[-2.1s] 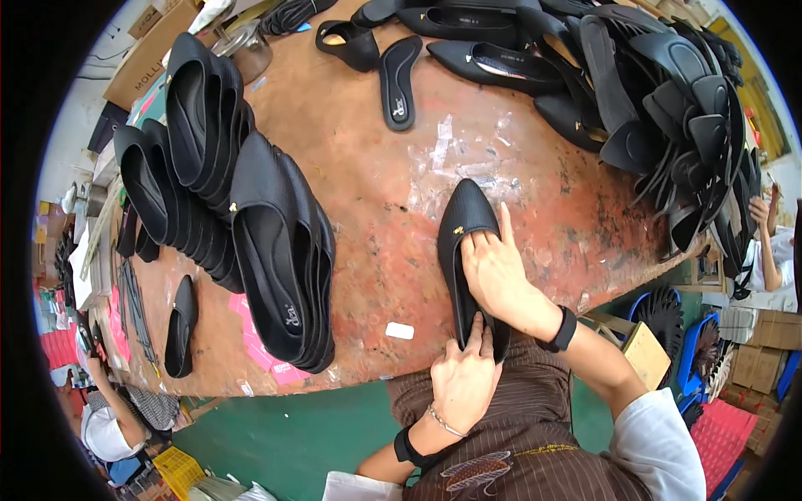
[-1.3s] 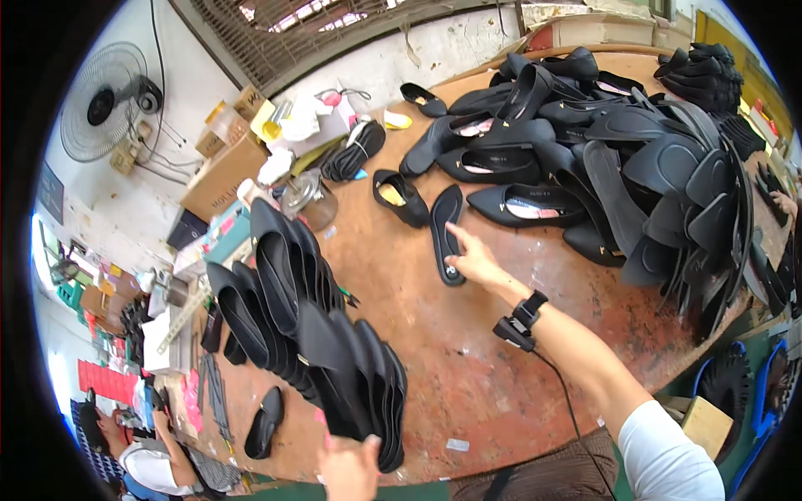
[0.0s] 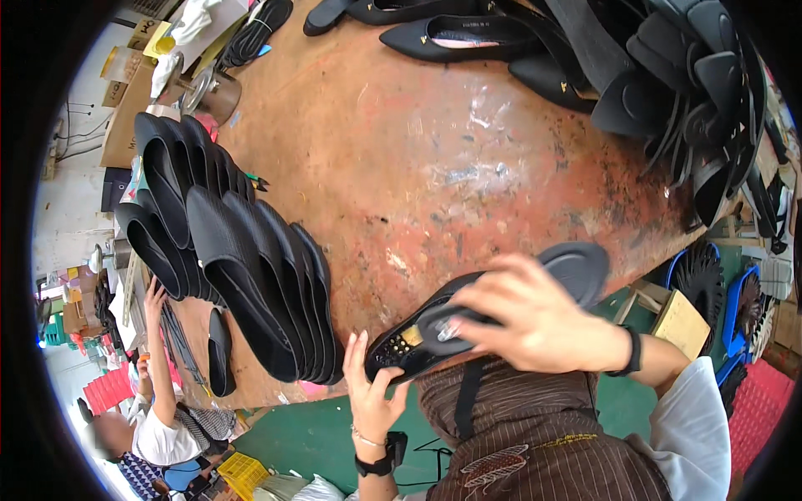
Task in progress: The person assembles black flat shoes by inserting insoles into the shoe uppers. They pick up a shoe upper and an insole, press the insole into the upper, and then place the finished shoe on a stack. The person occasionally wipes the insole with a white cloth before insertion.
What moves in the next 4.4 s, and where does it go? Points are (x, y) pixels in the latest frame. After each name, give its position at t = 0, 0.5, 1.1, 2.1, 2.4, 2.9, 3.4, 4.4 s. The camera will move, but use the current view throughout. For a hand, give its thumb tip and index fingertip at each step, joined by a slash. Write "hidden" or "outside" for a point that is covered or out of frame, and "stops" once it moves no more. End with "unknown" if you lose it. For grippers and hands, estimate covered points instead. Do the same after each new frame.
black flat shoe with gold charm: (420, 336) (439, 322) (432, 331) (461, 264) (466, 264) (467, 263) (460, 246) hidden
black insole with logo: (520, 296) (459, 325) (453, 323) (467, 298) (473, 298) (474, 300) hidden hidden
left hand: (410, 376)/(394, 369) (444, 387)/(347, 359) (407, 357)/(385, 338) (511, 361)/(498, 329) (509, 364)/(502, 339) (513, 355)/(503, 330) (508, 357)/(498, 338) (293, 338)/(279, 348)
right hand: (489, 344)/(462, 311) (421, 366)/(408, 352) (444, 358)/(423, 345) (486, 285)/(464, 250) (492, 316)/(476, 281) (481, 259)/(477, 231) (460, 260)/(461, 237) (736, 116)/(742, 107)

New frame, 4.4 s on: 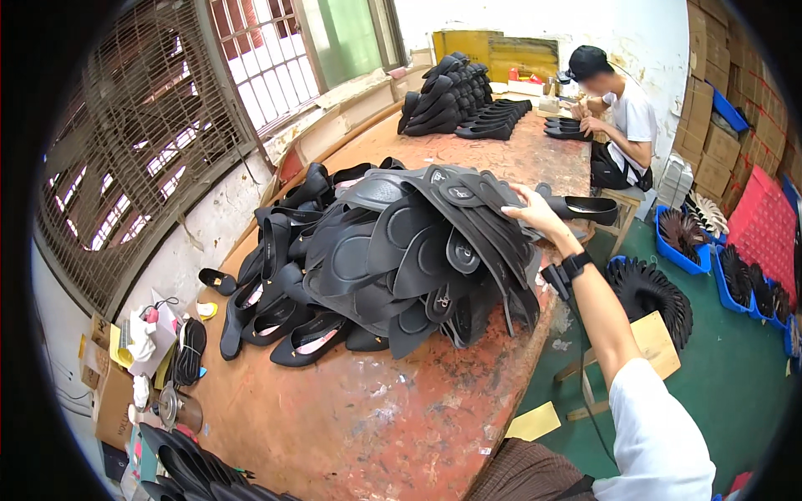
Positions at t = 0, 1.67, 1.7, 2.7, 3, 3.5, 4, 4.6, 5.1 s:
black flat shoe with gold charm: (313, 339) (313, 339) (313, 339) (313, 339) (313, 339) (313, 339) (347, 429) (398, 499) outside
black insole with logo: hidden (398, 475) (395, 482) (455, 357) (482, 352) (495, 393) (475, 416) (423, 497) (425, 490)
black insole with logo: hidden (324, 445) (326, 458) outside (398, 495) (255, 414) (261, 422) stops
left hand: outside (366, 486)/(368, 470) (373, 490)/(371, 473) outside outside (258, 459)/(244, 442) (361, 484)/(353, 480) outside outside
right hand: (498, 212)/(502, 190) (414, 473)/(391, 467) (411, 479)/(388, 473) (471, 373)/(458, 348) (505, 360)/(485, 335) (502, 394)/(487, 394) (473, 402)/(441, 391) outside outside

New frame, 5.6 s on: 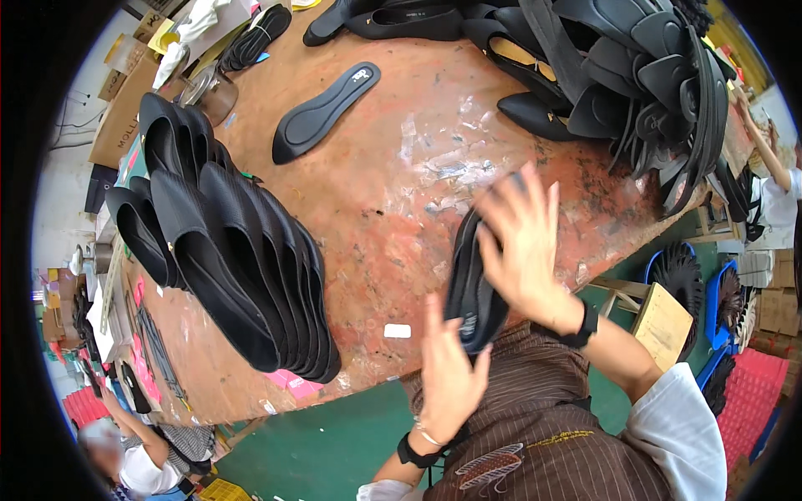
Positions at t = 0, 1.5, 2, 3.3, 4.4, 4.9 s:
black flat shoe with gold charm: (476, 276) (493, 244) (494, 240) (219, 241) (204, 254) (204, 254)
black insole with logo: (484, 278) (492, 269) (495, 272) (227, 282) hidden (210, 284)
white cloth: (170, 63) (170, 63) (170, 63) (170, 63) (165, 47) (341, 123)
left hand: (485, 344)/(457, 322) (531, 349)/(517, 333) (532, 338)/(519, 317) (335, 309)/(281, 320) (337, 318)/(303, 310) (374, 296)/(314, 288)
right hand: (486, 236)/(484, 208) (509, 296)/(487, 252) (494, 251)/(490, 223) (206, 55)/(197, 43) (184, 45)/(178, 32) (354, 111)/(345, 115)

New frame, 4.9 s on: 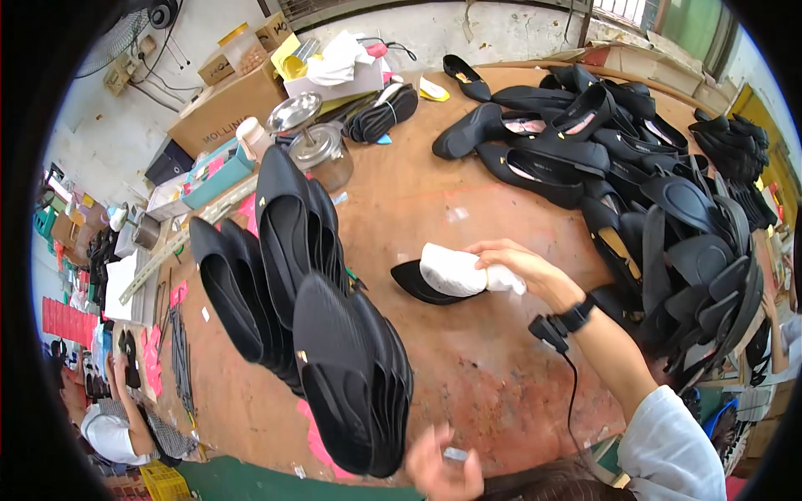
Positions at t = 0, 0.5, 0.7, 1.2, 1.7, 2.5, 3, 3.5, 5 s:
black insole with logo: (432, 286) (503, 423) (500, 423) (500, 416) (502, 423) (502, 416) (504, 421) stops
white cloth: (464, 272) (586, 415) (529, 427) (515, 450) (520, 392) (524, 433) (534, 362) (521, 414) (536, 317)
left hand: (470, 439)/(419, 421) (507, 426)/(482, 399) (489, 433)/(465, 400) (490, 441)/(484, 409) stops
right hand: (479, 267)/(464, 257) (597, 428)/(597, 385) (543, 456)/(534, 432) (521, 463)/(515, 448) (522, 428)/(520, 413) (521, 448)/(524, 433) (541, 388)/(538, 374) (521, 436)/(519, 415) (550, 344)/(547, 330)

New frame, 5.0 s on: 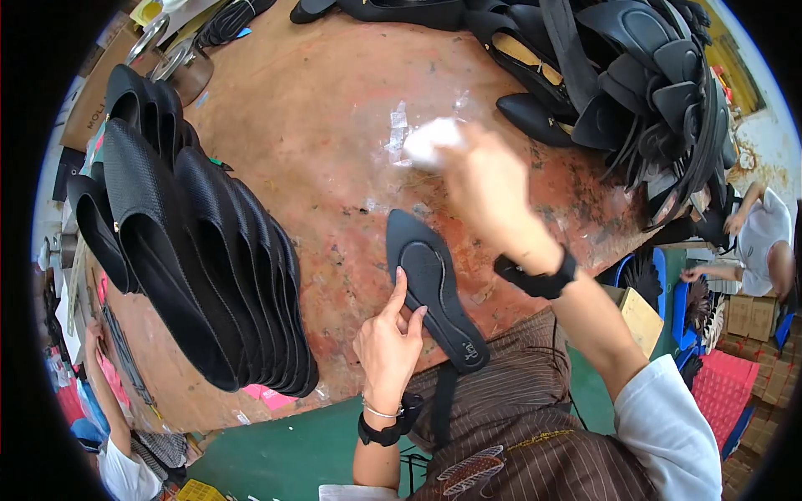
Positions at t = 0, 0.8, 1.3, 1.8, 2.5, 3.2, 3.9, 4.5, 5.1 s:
black flat shoe with gold charm: (163, 257) (196, 261) (210, 258) (219, 315) (105, 291) (112, 244) hidden hidden hidden
black insole with logo: (169, 286) (237, 300) (248, 273) (261, 330) (125, 299) (132, 251) hidden hidden hidden
black insole with logo: (434, 291) (431, 281) (431, 281) (431, 281) (431, 281) (431, 281) (431, 281) (487, 277) (497, 252)
white cloth: (432, 143) (218, 21) (136, 43) stops
stack of black flat shoes: (211, 266) (211, 266) (224, 256) (245, 315) (117, 298) (128, 271) (86, 306) hidden hidden
stack of black flat shoes: (98, 235) (98, 235) (98, 235) (98, 235) (98, 235) (115, 244) (107, 283) (96, 297) (96, 297)
stack of black flat shoes: (148, 113) (148, 113) (148, 113) (148, 113) (148, 113) (153, 168) (113, 249) (113, 232) (113, 232)
left hand: (420, 314)/(401, 273) (336, 347)/(259, 377) (318, 336)/(232, 327) (330, 392)/(288, 381) (151, 316)/(135, 332) (166, 307)/(140, 315) (134, 347)/(119, 350) (97, 297)/(74, 300) (439, 44)/(435, 17)
right hand: (458, 169)/(449, 152) (207, 18)/(212, 4) (308, 83)/(295, 54) (389, 193)/(379, 186) (188, 171)/(220, 162) (191, 192)/(208, 173) (111, 281)/(140, 239) (408, 253)/(409, 220) (494, 292)/(473, 278)

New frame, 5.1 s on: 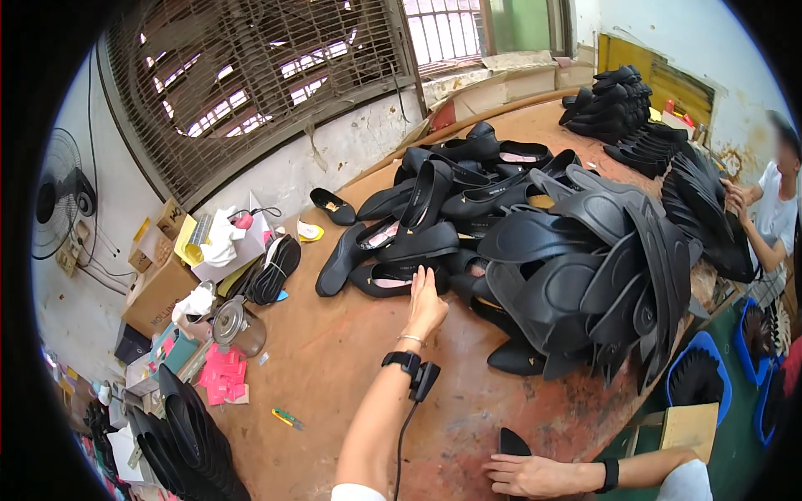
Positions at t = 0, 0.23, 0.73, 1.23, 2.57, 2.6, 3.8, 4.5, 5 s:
black flat shoe with gold charm: (399, 278) (407, 292) outside outside outside outside (460, 480) (456, 471) (430, 487)
black insole with logo: (515, 457) (521, 424) (528, 452) (553, 443) (460, 500) outside (479, 485) (450, 492) (428, 496)
left hand: (441, 298)/(432, 271) (449, 311)/(429, 308) outside outside outside outside outside outside outside
right hand: (514, 486)/(495, 481) (546, 439)/(546, 414) (527, 474)/(524, 433) (575, 421)/(528, 405) outside outside (472, 479)/(458, 465) (449, 475)/(451, 464) (497, 473)/(481, 471)

